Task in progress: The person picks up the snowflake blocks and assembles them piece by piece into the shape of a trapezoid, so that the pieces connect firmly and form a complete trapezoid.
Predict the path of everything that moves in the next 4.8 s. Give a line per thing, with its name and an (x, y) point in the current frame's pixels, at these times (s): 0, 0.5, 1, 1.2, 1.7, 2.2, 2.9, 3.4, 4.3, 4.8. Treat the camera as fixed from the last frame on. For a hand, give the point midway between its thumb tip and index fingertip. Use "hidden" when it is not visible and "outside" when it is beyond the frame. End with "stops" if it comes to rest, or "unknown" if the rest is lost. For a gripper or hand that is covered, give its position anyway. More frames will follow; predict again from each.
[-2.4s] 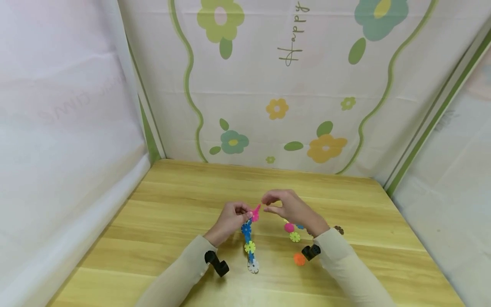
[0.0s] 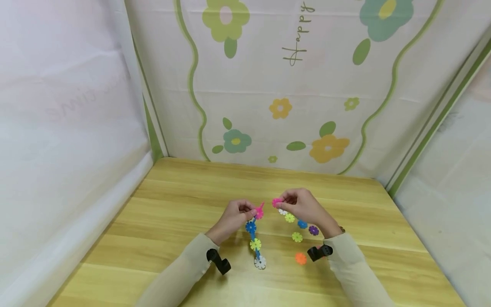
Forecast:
multicolored snowflake block chain: (253, 233) (253, 233) (253, 233) (252, 232) (250, 233) (248, 233) (254, 238) (249, 239) (248, 242) (253, 242)
pink snowflake block: (277, 202) (270, 197) (268, 197) (267, 197) (264, 198) (264, 202) (264, 206) (258, 207) (253, 210) (248, 210)
yellow snowflake block: (297, 237) (297, 237) (297, 237) (297, 237) (297, 237) (297, 237) (297, 237) (297, 237) (295, 235) (271, 217)
right hand: (276, 207) (269, 201) (266, 200) (265, 201) (263, 203) (265, 207) (265, 211) (288, 221) (297, 236) (272, 220)

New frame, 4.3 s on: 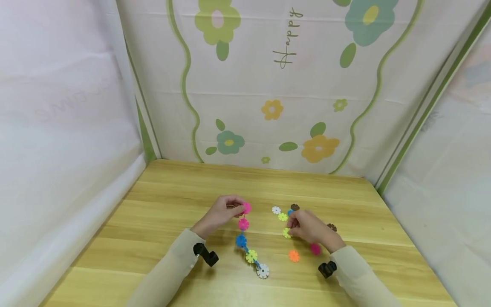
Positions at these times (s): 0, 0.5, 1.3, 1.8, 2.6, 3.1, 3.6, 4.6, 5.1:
multicolored snowflake block chain: (242, 240) (246, 241) (248, 242) (248, 241) (254, 238) (254, 239) (253, 238) (256, 245) (253, 235)
pink snowflake block: (246, 208) (241, 208) (243, 209) (243, 208) (243, 208) (243, 209) (241, 207) (239, 219) (237, 212)
yellow snowflake block: (288, 233) (263, 215) (251, 211) (250, 211) (248, 211) (249, 213) (248, 213) (246, 223) (244, 215)
orange snowflake block: (294, 256) (294, 256) (294, 256) (294, 256) (294, 256) (294, 256) (294, 255) (273, 220) (253, 212)
left hand: (247, 209) (241, 210) (243, 210) (243, 209) (244, 210) (244, 213) (244, 213) (246, 229) (246, 219)
right hand: (290, 233) (265, 218) (253, 217) (252, 218) (250, 216) (271, 220) (292, 254) (274, 224) (255, 214)

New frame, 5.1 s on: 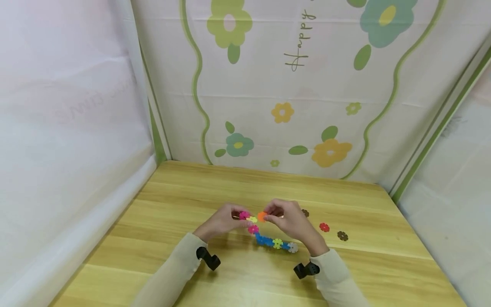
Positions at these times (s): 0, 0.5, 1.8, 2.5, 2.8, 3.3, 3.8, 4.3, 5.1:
multicolored snowflake block chain: (261, 240) (261, 233) (263, 231) (267, 229) (266, 229) (263, 230) stops
white snowflake block: (285, 215) (285, 215) (285, 215) (285, 215) (285, 215) (285, 215) (285, 215) (284, 215) (270, 212)
right hand: (263, 219) (263, 217) (261, 216) (260, 216) (260, 218) (284, 210) (287, 216) (284, 218) (272, 212)

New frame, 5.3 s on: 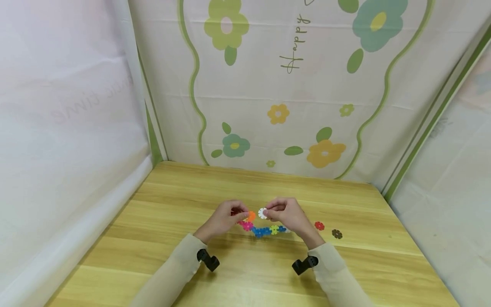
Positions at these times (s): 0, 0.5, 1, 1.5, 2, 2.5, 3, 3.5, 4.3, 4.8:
left hand: (249, 217) (250, 218) (254, 221) (254, 220) (255, 225) (259, 225) stops
right hand: (264, 212) (262, 216) (264, 216) (263, 215) (263, 217) (260, 219) (265, 218) (294, 216) (288, 225) (287, 221)

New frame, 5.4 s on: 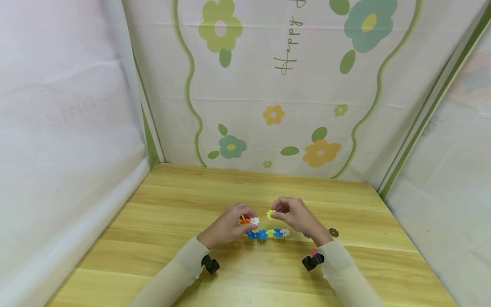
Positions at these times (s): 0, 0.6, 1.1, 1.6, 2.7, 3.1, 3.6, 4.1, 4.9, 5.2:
yellow snowflake block: (271, 214) (263, 217) (259, 216) (259, 216) (262, 218) (262, 219) (260, 218) stops
pink snowflake block: (315, 252) (315, 252) (315, 252) (315, 252) (315, 252) (315, 252) (315, 252) (316, 254) (276, 209) (267, 210)
left hand: (257, 226) (257, 226) (256, 225) (257, 219) (261, 220) (261, 220) (258, 219) stops
right hand: (271, 216) (264, 219) (261, 219) (262, 217) (263, 218) (283, 213) (317, 247) (317, 258) (278, 211) (269, 210)

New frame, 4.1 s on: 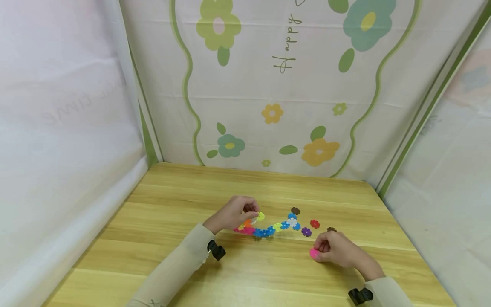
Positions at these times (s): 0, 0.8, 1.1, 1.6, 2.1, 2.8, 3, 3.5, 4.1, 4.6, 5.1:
multicolored snowflake block chain: (259, 232) (258, 230) (257, 229) (255, 225) (255, 223) (257, 226) (259, 228) (258, 223) stops
orange snowflake block: (248, 223) (248, 222) (247, 221) hidden hidden hidden (248, 222) (245, 218) (244, 216) stops
yellow snowflake block: (260, 217) (260, 215) (259, 213) (259, 210) (258, 207) hidden hidden hidden hidden hidden hidden
pink snowflake block: (315, 253) (275, 208) (266, 209) (265, 209) (262, 207) (264, 208) (265, 207) (259, 200) (259, 198) stops
blue snowflake block: (297, 226) (297, 226) (297, 226) (297, 226) (297, 226) (297, 226) (297, 226) (297, 226) (295, 224) (300, 207) (292, 191)
left hand: (258, 217) (258, 216) (257, 215) (257, 212) (253, 208) (269, 214) (268, 213) (262, 207) (261, 204) stops
right hand: (316, 257) (276, 210) (267, 209) (266, 208) (263, 205) (267, 206) (268, 204) (293, 202) (298, 230) (302, 211) (294, 194)

